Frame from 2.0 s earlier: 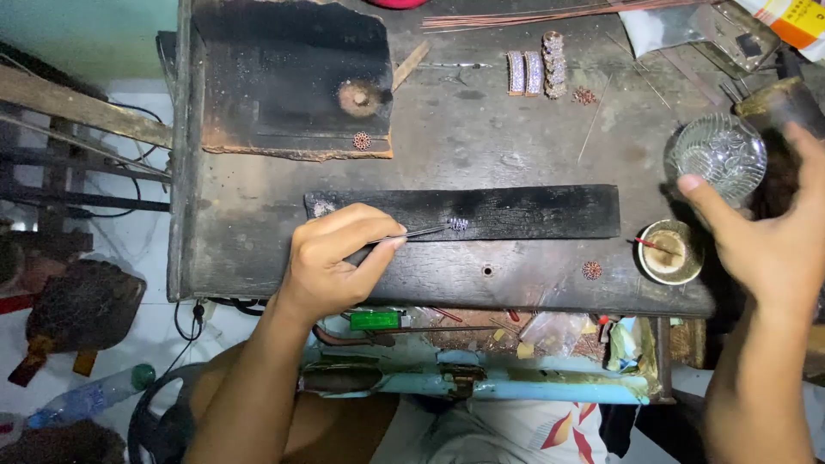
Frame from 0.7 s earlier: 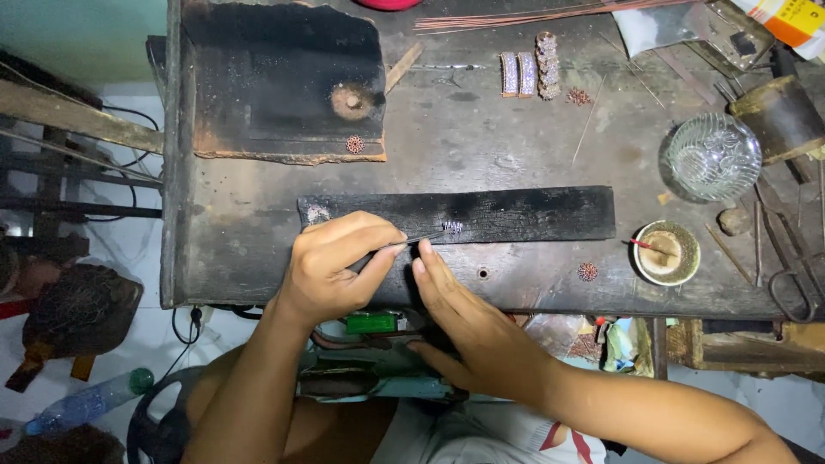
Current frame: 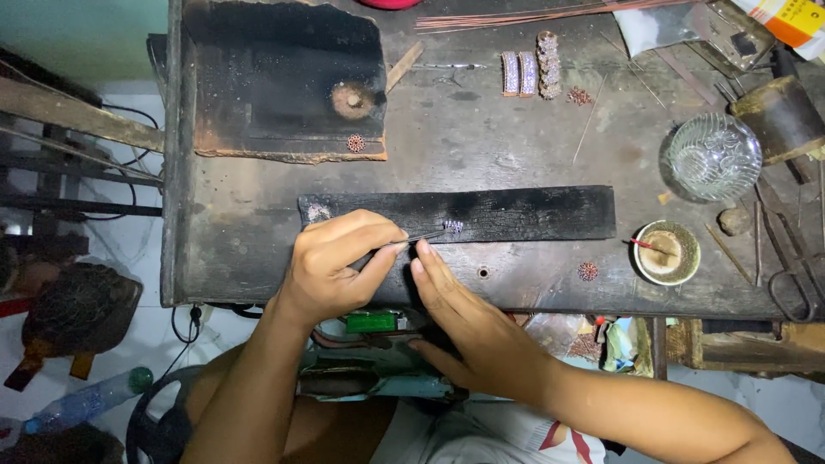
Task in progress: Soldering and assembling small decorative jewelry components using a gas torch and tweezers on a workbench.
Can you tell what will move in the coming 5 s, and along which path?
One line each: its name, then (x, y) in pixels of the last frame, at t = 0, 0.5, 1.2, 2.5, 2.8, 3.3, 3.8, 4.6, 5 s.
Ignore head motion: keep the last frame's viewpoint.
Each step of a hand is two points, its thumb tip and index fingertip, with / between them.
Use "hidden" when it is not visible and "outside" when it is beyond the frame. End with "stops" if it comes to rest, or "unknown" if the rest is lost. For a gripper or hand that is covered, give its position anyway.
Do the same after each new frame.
metal tweezers: (400, 240) (400, 240) (399, 240) (399, 240) (399, 240) (433, 283) (422, 283) stops
gas torch: hidden hidden hidden hidden hidden hidden hidden (353, 337) (511, 344)
left hand: (391, 245)/(398, 236) (390, 246)/(397, 235) (391, 245)/(398, 236) (390, 245)/(397, 236) (389, 245)/(393, 236) (416, 295)/(422, 286) (105, 202)/(116, 184) (330, 393)/(341, 374) (375, 340)/(374, 326)
right hand: (419, 348)/(413, 262) (420, 346)/(412, 262) (422, 345)/(412, 262) (419, 344)/(411, 262) (418, 346)/(409, 269) (416, 385)/(417, 374) (417, 444)/(434, 430) (395, 416)/(374, 377) (485, 424)/(521, 372)

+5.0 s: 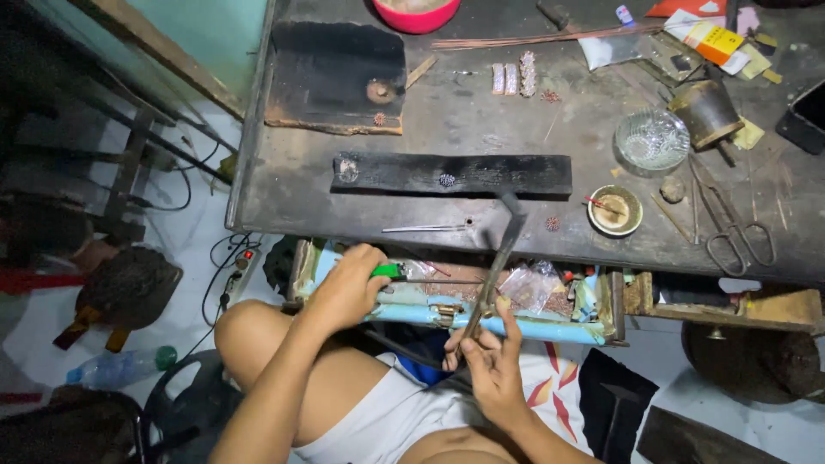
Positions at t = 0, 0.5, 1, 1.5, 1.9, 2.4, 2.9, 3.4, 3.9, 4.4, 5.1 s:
metal tweezers: (424, 228) (424, 228) (424, 228) (424, 228) (432, 236) (487, 262) (499, 196) (497, 203) stops
gas torch: (491, 281) (480, 286) (436, 270) (394, 269) (408, 259) stops
green lighter: (388, 271) (469, 239) (360, 265) stops
left hand: (383, 279)/(383, 268) (460, 212)/(479, 241) (407, 326)/(405, 299) (398, 334)/(374, 306) (405, 323)/(396, 306) stops
right hand: (466, 348)/(497, 302) (453, 363)/(477, 315) (417, 360)/(432, 307) (422, 283)/(420, 230) (410, 261)/(408, 234) (479, 293)/(500, 261) (512, 214)/(512, 200) (510, 215)/(509, 204) stops

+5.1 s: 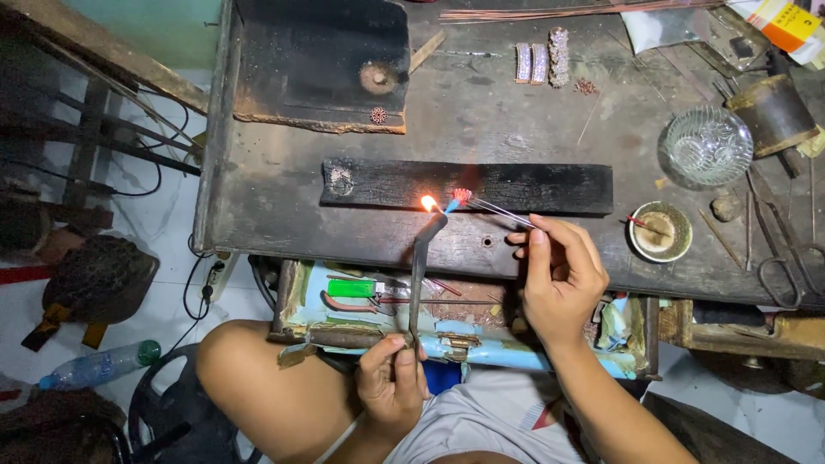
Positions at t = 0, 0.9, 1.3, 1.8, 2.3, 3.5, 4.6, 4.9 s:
left hand: (410, 358)/(399, 343) (404, 374)/(388, 362) (407, 368)/(393, 354) (411, 361)/(398, 344) stops

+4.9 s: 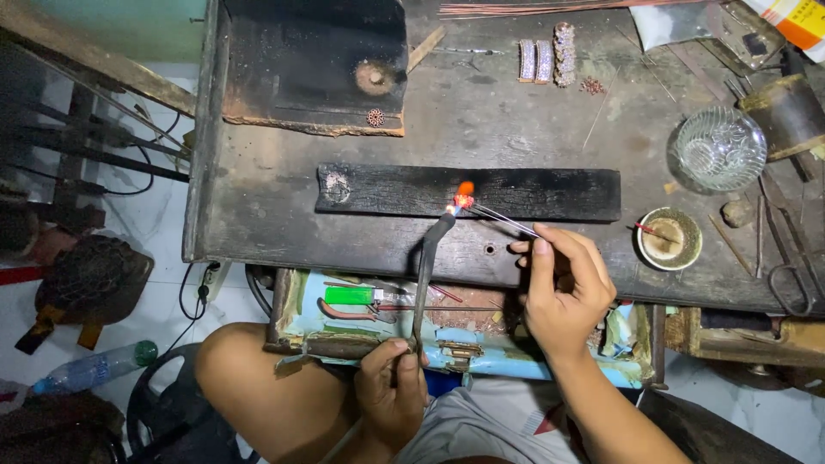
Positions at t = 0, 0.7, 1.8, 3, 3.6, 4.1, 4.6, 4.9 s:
metal tweezers: (514, 224) (513, 224) (514, 223) (524, 240) (494, 239) (482, 260) (415, 189) (417, 193)
left hand: (413, 363)/(402, 346) (415, 360)/(404, 344) (414, 358)/(406, 342) (225, 343)/(216, 345) (127, 128)/(130, 108) (363, 288)/(377, 276) (394, 210)/(411, 182) (386, 200)/(401, 184)
right hand: (538, 242)/(536, 231) (538, 242)/(536, 231) (539, 241)/(534, 230) (538, 250)/(537, 241) (511, 261)/(524, 274) (497, 295)/(507, 301) (407, 368)/(429, 360) (406, 392)/(436, 386)

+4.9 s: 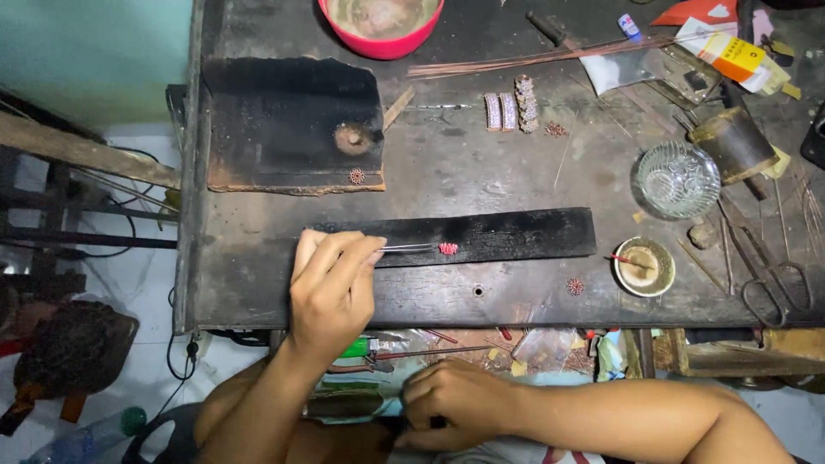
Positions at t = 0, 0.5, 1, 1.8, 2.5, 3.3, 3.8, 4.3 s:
left hand: (370, 256)/(383, 242) (389, 253)/(400, 240) (392, 253)/(402, 240) (386, 252)/(394, 243) (384, 257)/(393, 244) (383, 252)/(394, 242) (384, 253)/(392, 241) (378, 257)/(378, 247)
right hand: (405, 442)/(434, 432) (413, 445)/(424, 435) (409, 443)/(423, 435) (408, 442)/(425, 433) (408, 443)/(423, 433) (406, 443)/(421, 434) (407, 446)/(421, 434) (469, 384)/(472, 371)

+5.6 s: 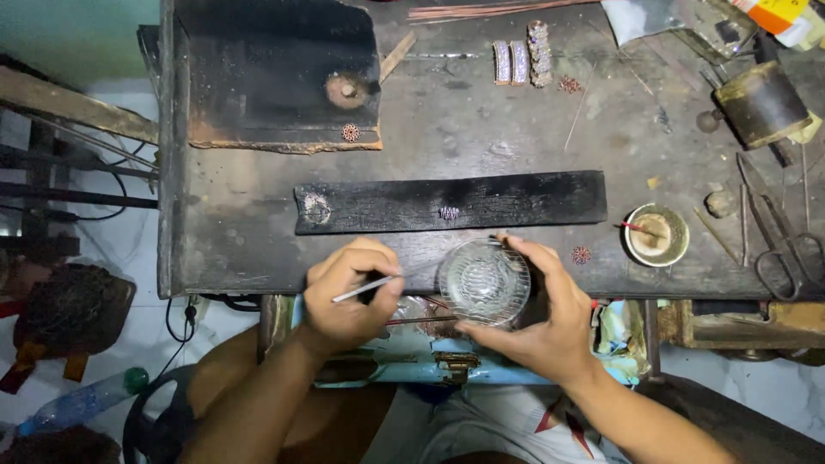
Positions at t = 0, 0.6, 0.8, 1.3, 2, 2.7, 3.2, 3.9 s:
metal tweezers: (365, 289) (420, 308) (422, 308) (423, 302) (424, 300) (426, 299) (422, 306) (423, 307)
left hand: (398, 282)/(389, 271) (434, 315)/(430, 305) (435, 315)/(430, 305) (437, 310)/(430, 302) (435, 306)/(432, 295) (436, 306)/(433, 297) (435, 312)/(430, 306) (437, 312)/(432, 305)
right hand: (464, 324)/(517, 238) (460, 323)/(516, 253) (460, 321)/(516, 254) stops

